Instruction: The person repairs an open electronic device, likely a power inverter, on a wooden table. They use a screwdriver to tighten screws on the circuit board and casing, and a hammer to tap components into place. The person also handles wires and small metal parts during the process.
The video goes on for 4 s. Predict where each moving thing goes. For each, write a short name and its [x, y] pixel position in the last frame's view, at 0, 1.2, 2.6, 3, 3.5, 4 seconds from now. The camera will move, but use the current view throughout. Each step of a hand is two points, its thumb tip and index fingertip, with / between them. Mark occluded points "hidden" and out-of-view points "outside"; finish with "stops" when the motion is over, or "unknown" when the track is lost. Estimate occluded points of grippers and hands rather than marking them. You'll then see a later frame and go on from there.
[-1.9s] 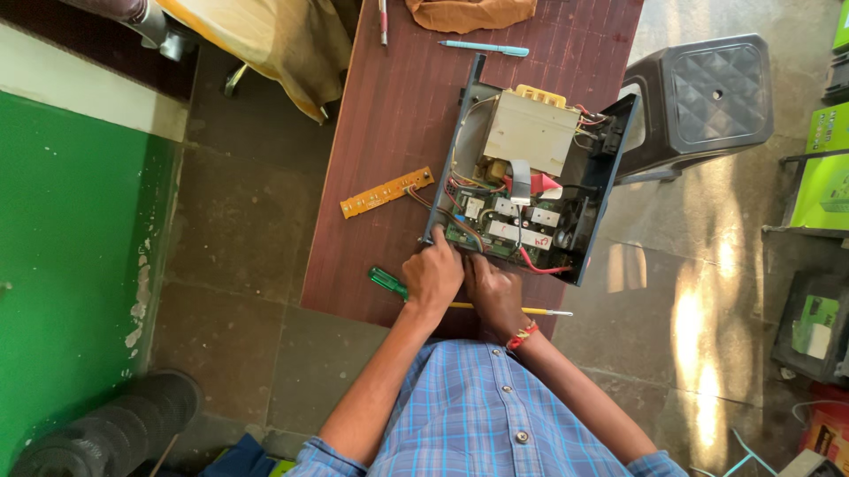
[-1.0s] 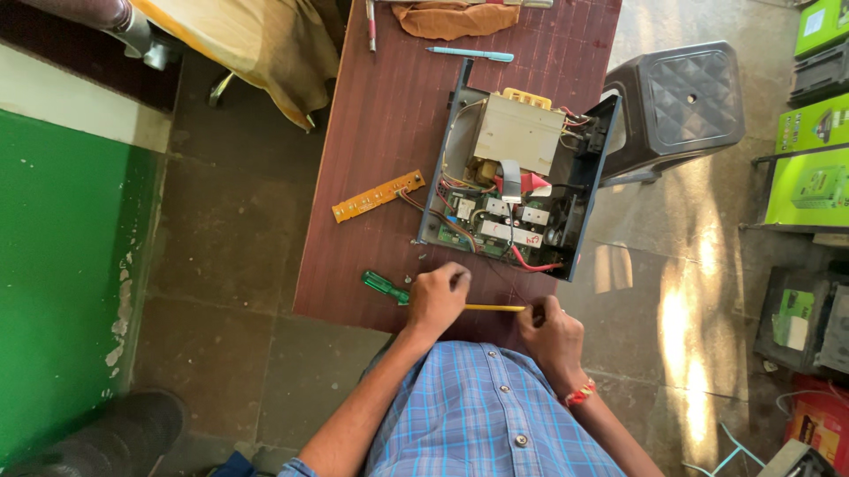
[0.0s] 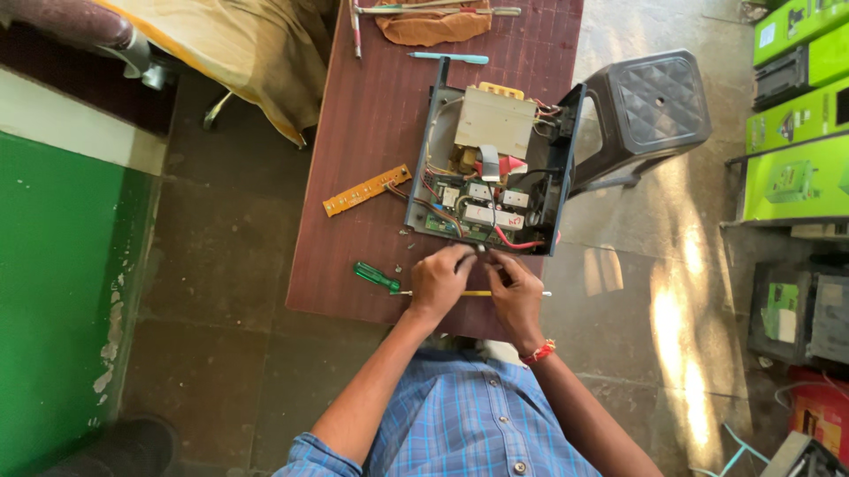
left hand: [473, 257]/[470, 253] [443, 245]/[439, 238] [433, 248]/[432, 243] [431, 247]/[431, 240] [427, 247]/[425, 242] [425, 246]/[424, 246]
right hand: [489, 266]/[492, 251] [455, 296]/[452, 285] [467, 286]/[465, 276] [470, 283]/[467, 274] stops

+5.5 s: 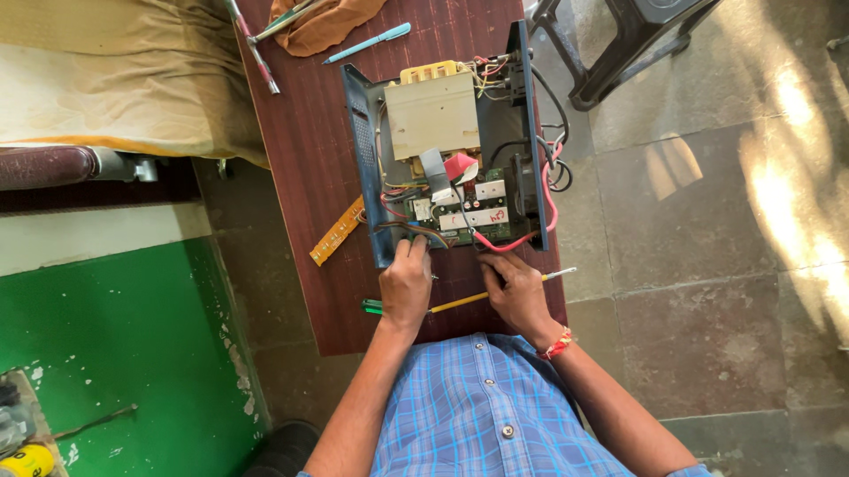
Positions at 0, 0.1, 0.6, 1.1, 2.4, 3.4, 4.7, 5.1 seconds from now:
left hand: [424, 252]/[422, 236] [424, 251]/[422, 236] [425, 249]/[422, 235] [425, 254]/[422, 245] [462, 267]/[466, 263] [459, 258]/[467, 261] [458, 264]/[457, 265] [460, 269]/[458, 263]
right hand: [485, 267]/[482, 257] [486, 266]/[483, 256] [485, 267]/[482, 255] [478, 264]/[473, 254] [464, 264]/[458, 253] [458, 253]/[456, 245] [464, 241]/[467, 243] [462, 238]/[467, 240]

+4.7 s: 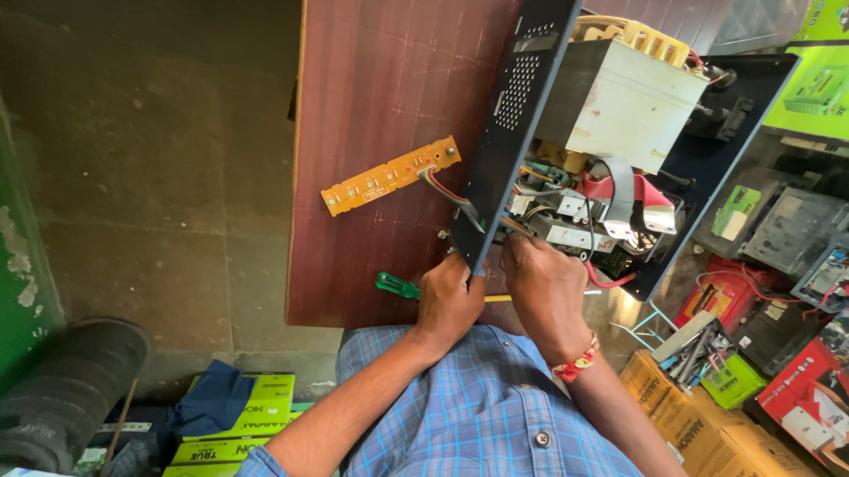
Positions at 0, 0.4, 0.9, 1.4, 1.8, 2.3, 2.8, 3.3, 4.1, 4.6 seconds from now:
left hand: [482, 265]/[478, 264] [479, 269]/[477, 260] [484, 264]/[482, 261] [493, 262]/[497, 269] [492, 253]/[495, 252] [479, 244]/[489, 254] [484, 247]/[487, 257] [484, 247]/[490, 256] [487, 259]/[483, 259] [498, 280]/[513, 249]
right hand: [509, 247]/[510, 250] [509, 243]/[512, 246] [506, 242]/[511, 247] [507, 274]/[505, 264] [503, 261]/[506, 252] [505, 244]/[504, 236] [506, 242]/[504, 235] [504, 242]/[505, 238] [501, 256]/[510, 237] [520, 286]/[525, 262]

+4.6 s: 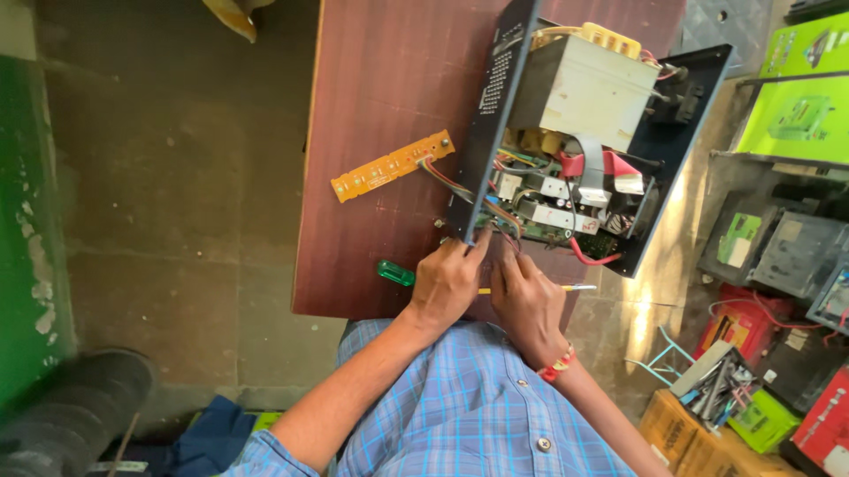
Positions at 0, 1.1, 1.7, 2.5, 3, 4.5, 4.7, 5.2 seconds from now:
left hand: [477, 258]/[489, 226] [473, 270]/[483, 238] [539, 274]/[537, 252] [507, 256]/[491, 209] [484, 262]/[466, 198] outside outside outside
right hand: [499, 264]/[502, 240] [487, 283]/[495, 248] [532, 253]/[540, 240] [573, 263]/[583, 246] [524, 221]/[527, 164] [532, 287]/[546, 272] [531, 290]/[541, 277] [530, 289]/[539, 278]

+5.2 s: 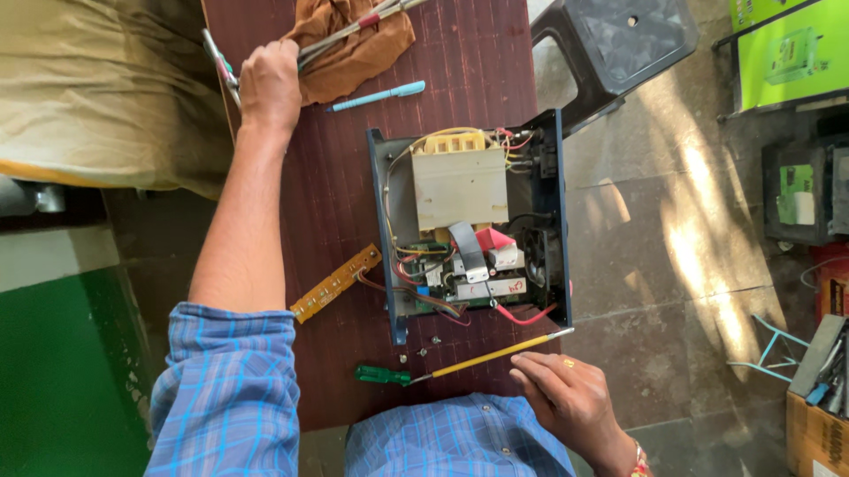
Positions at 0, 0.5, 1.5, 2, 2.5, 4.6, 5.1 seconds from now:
steel T-handle socket wrench: [334, 38] [315, 46] [320, 139] stops
left hand: [282, 60]/[292, 59] [272, 67]/[274, 42] [314, 266]/[289, 241] unknown
right hand: [516, 373]/[518, 360] [492, 378]/[478, 361] [461, 359]/[454, 345] [429, 347]/[427, 339] [461, 364]/[461, 345] outside outside

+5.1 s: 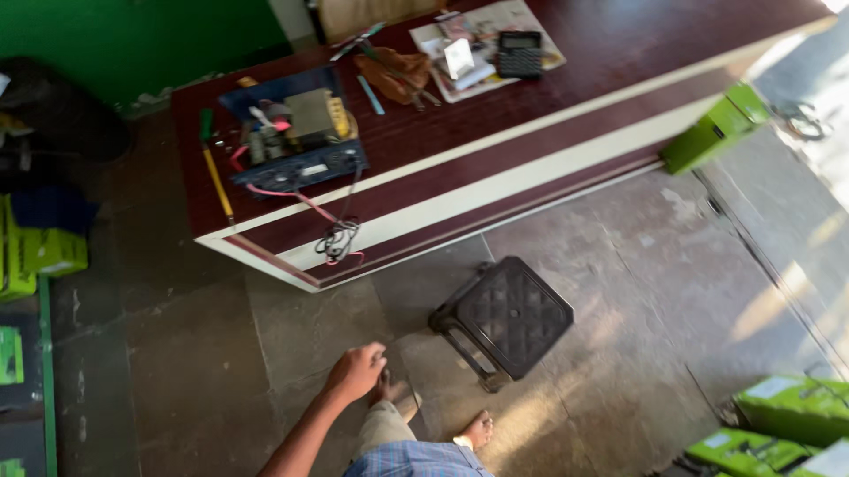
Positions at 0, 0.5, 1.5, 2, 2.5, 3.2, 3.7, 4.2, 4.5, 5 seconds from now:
blue T-handle socket wrench: [794, 408] [605, 344] [233, 317] [157, 331] [196, 333] [160, 344] [213, 352] [190, 300] [150, 276] [88, 320]
left hand: [382, 359]/[379, 350] [329, 343]/[328, 328] [72, 324]/[73, 306] [122, 306]/[137, 294] [119, 285]/[136, 275] [97, 279]/[113, 269] [115, 344]/[129, 257] [117, 330]/[164, 278] [109, 334]/[142, 314] [35, 355]/[120, 292]
right hand: [752, 356]/[721, 343] [621, 354]/[606, 350] [217, 318]/[213, 307] [152, 322]/[143, 318] [188, 326]/[184, 323] [164, 329]/[167, 320] [269, 391]/[275, 382] [185, 351]/[200, 327] [117, 342]/[101, 287] [95, 329]/[105, 288]

